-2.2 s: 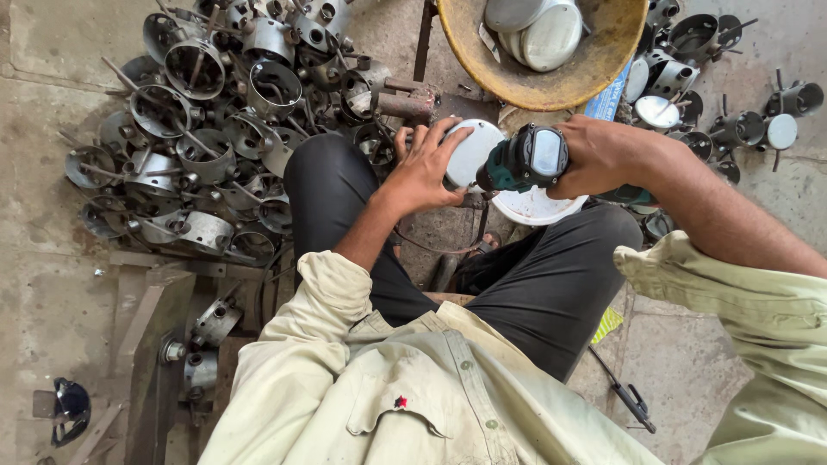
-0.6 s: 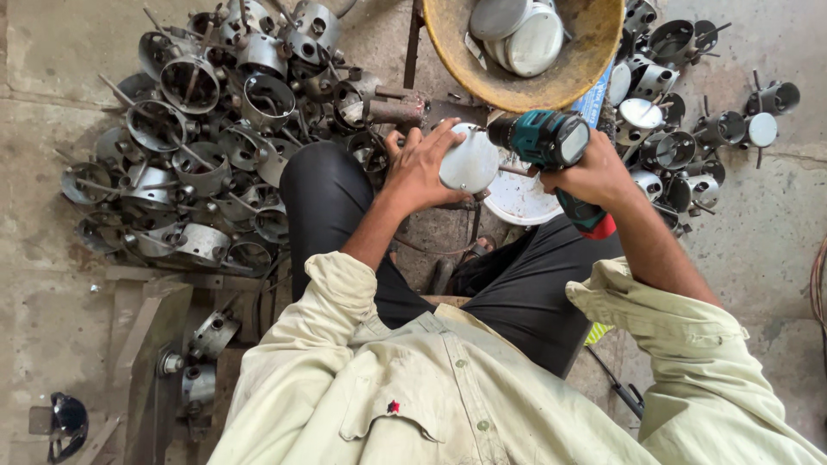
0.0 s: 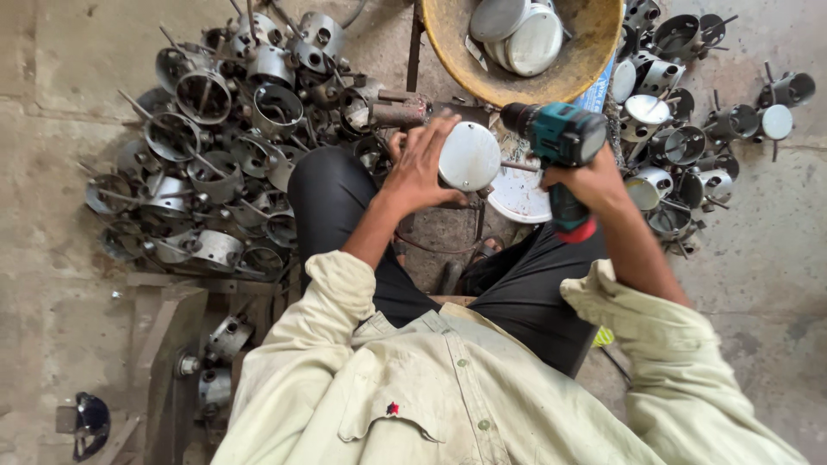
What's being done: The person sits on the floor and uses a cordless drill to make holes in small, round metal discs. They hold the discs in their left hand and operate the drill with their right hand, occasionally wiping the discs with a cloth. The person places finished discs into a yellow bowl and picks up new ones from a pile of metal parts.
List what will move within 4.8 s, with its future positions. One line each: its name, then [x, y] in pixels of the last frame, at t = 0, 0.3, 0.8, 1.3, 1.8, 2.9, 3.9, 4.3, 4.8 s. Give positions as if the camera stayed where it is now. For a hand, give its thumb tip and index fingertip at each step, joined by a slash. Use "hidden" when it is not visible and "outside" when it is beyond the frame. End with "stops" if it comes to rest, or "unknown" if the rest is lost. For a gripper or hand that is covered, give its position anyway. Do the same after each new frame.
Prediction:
teal cordless drill: [563, 145] [540, 169] [533, 158] [540, 188] [534, 200] [567, 162] [549, 93] stops
metal housing with rod and disc lid: [469, 158] [471, 162] [464, 160] [474, 152] [476, 146] stops
left hand: [466, 210]/[454, 116] [438, 165]/[432, 147] [446, 167]/[428, 145] [491, 189]/[472, 111] [490, 177]/[474, 106] [498, 183]/[493, 118] [489, 183]/[488, 118] stops
right hand: [546, 182]/[544, 138] [524, 188]/[512, 159] [518, 183]/[509, 165] [523, 204]/[519, 188] [513, 213]/[512, 198] [550, 194]/[544, 155] [569, 132]/[563, 122] stops

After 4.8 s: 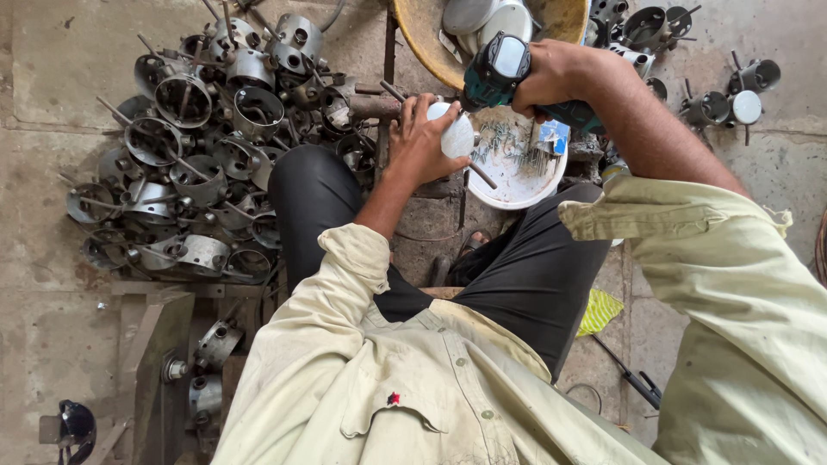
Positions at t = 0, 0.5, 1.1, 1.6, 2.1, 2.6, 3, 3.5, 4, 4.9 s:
teal cordless drill: [509, 78] [510, 70] [525, 130] [503, 145] [475, 113] [475, 114] [474, 110] [485, 101] [554, 332] [504, 361]
metal housing with rod and disc lid: [448, 133] [447, 130] [444, 134] [443, 137] [444, 139] [445, 138] [446, 137] [453, 140] [445, 145] [571, 279]
left hand: [462, 171]/[456, 108] [461, 168]/[456, 104] [441, 163]/[417, 131] [436, 165]/[425, 146] [436, 167]/[427, 141] [437, 166]/[428, 140] [437, 167]/[428, 143] [442, 162]/[432, 130] [462, 178]/[443, 101] [539, 312]/[566, 246]
right hand: [531, 112]/[523, 104] [530, 109]/[523, 105] [527, 173]/[514, 131] [507, 187]/[493, 164] [500, 151]/[488, 131] [497, 145]/[489, 129] [501, 145]/[492, 134] [512, 143]/[510, 122] [584, 367]/[571, 303] [601, 324]/[605, 269]

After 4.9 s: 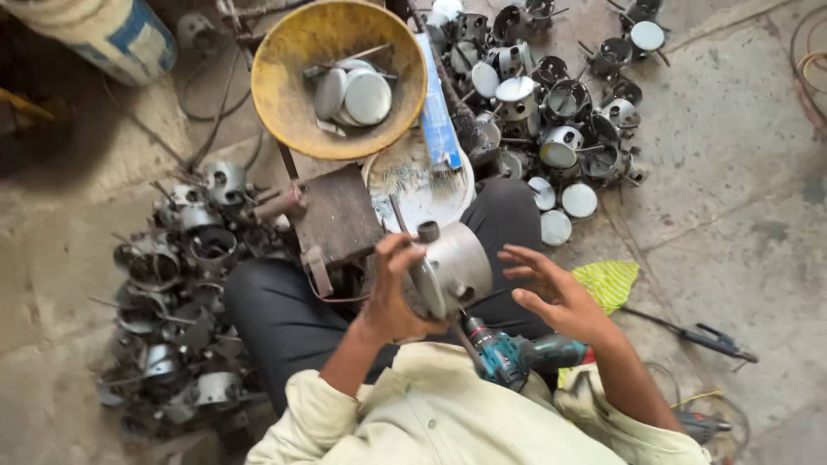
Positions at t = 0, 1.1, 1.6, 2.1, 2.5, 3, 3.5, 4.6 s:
metal housing with rod and disc lid: [448, 270] [608, 240] [599, 203] hidden hidden hidden hidden hidden
cylindrical metal housing with bent rod: hidden hidden hidden hidden hidden [135, 297] [188, 235] [334, 197]
left hand: [447, 310]/[415, 247] [376, 280]/[348, 235] [292, 297]/[257, 269] [214, 355]/[175, 352] [213, 279]/[189, 299] [136, 306]/[126, 309] [185, 270]/[176, 229] [315, 195]/[305, 190]
right hand: [510, 297]/[504, 243] [596, 235]/[640, 233] [572, 216]/[601, 219] [513, 208]/[513, 196] [498, 278]/[492, 258] [508, 298]/[502, 277] [457, 304]/[452, 281] [465, 281]/[462, 256]

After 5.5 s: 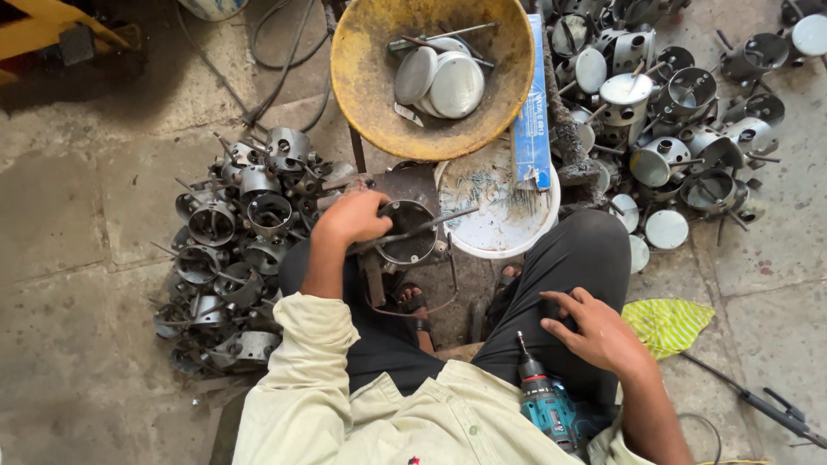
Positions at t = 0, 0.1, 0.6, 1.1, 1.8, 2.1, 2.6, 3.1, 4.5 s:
round silver metal disc: [415, 75] [415, 75] [413, 81] [401, 65] [395, 171] [394, 198] [446, 223] [490, 236] [528, 240]
yellow-green striped cloth: [664, 325] [664, 325] [657, 340] [648, 344] [630, 331] [753, 293] [595, 339] [640, 283] [601, 299]
left hand: [390, 221]/[391, 203] [399, 196]/[389, 167] [435, 96]/[389, 61] [433, 84]/[394, 35] [350, 155]/[411, 133] [348, 178]/[408, 156] [402, 205]/[464, 199] [450, 206]/[509, 193] [504, 209]/[514, 210]
right hand: [545, 322]/[543, 293] [552, 326]/[546, 294] [649, 345]/[651, 342] [591, 346]/[590, 345] [656, 360]/[656, 348] [729, 302]/[730, 279] [608, 256]/[603, 239] [669, 269]/[668, 253] [585, 249]/[588, 244]

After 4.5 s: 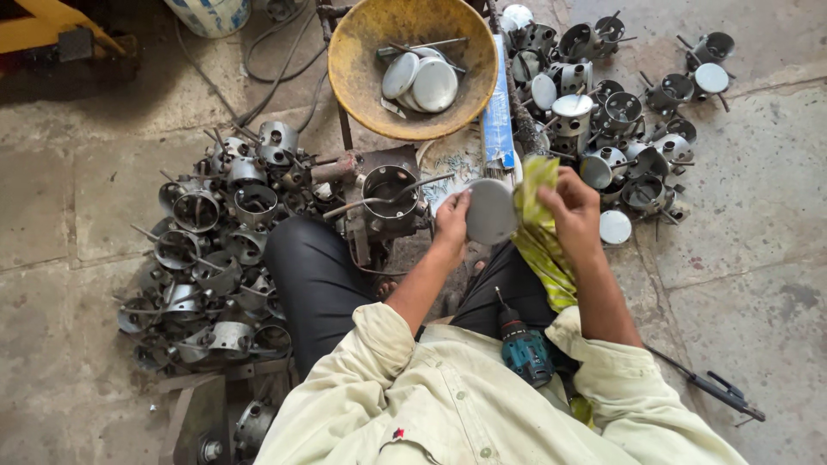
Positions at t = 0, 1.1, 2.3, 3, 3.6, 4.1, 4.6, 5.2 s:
teal cordless drill: [529, 354] [529, 354] [529, 354] [529, 354] [514, 346] [517, 331] [579, 287] [470, 197]
round silver metal disc: [488, 211] [467, 226] [394, 185] [387, 190] stops
yellow-green striped cloth: [545, 235] [549, 246] [562, 226] stops
small metal screw: hidden hidden hidden [498, 228] [462, 278] [457, 266] hidden hidden
left hand: [467, 188]/[477, 192] [446, 200]/[453, 205] [373, 155]/[365, 158] [453, 249]/[446, 221] [470, 280]/[469, 271] [463, 269]/[462, 265] [403, 223]/[408, 215] [439, 253]/[445, 259]
right hand: [532, 198]/[534, 194] [598, 215]/[591, 201] [449, 190]/[447, 185] [501, 236]/[503, 228] [502, 305]/[489, 294] [536, 328]/[521, 301] [540, 331]/[534, 253] [456, 230]/[465, 179]

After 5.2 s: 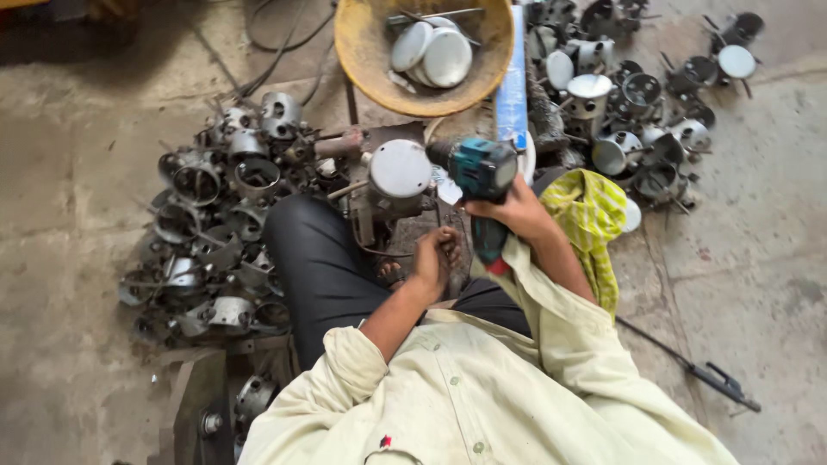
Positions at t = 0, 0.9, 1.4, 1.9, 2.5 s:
teal cordless drill: [482, 178] [519, 171] [490, 174] [488, 168] [489, 166]
left hand: [446, 235]/[453, 241] [484, 249]/[492, 251] [479, 241]/[483, 244] [436, 182]/[447, 172] [459, 162]/[470, 156]
right hand: [467, 212]/[477, 160] [538, 195]/[505, 131] [501, 198]/[473, 134] [482, 144]/[482, 129] [508, 183]/[503, 169]

